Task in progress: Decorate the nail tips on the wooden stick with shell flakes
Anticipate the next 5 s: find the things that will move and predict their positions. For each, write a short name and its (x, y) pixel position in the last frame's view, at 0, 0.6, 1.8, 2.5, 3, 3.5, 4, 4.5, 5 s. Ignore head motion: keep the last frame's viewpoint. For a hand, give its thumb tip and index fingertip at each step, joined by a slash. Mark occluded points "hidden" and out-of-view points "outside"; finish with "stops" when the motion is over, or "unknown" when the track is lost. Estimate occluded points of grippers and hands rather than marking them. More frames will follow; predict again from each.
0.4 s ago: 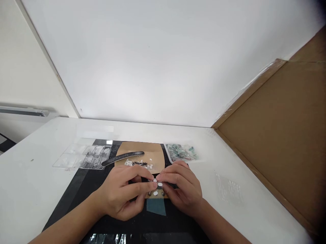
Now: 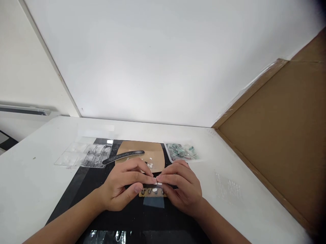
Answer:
clear strip of white adhesive tabs: (158, 184) (160, 185) (171, 166) hidden hidden hidden (196, 182) stops
small oval adhesive tab: hidden (156, 184) (153, 178) (157, 173) (156, 169) (158, 172) (157, 170) (144, 192) (145, 191)
left hand: (142, 186)/(157, 182) (153, 188)/(155, 183) (152, 180)/(154, 180) (156, 172)/(157, 177) (155, 169)/(157, 177) (156, 171)/(162, 172) (152, 174)/(155, 173) (145, 197)/(143, 197) (144, 193)/(142, 201)
right hand: (161, 178)/(158, 180) (162, 179)/(159, 180) (179, 168)/(177, 168) (192, 178)/(189, 177) (160, 170)/(158, 169) (161, 170)/(162, 173) (161, 171)/(162, 177) (150, 189)/(150, 193) (148, 189)/(149, 193)

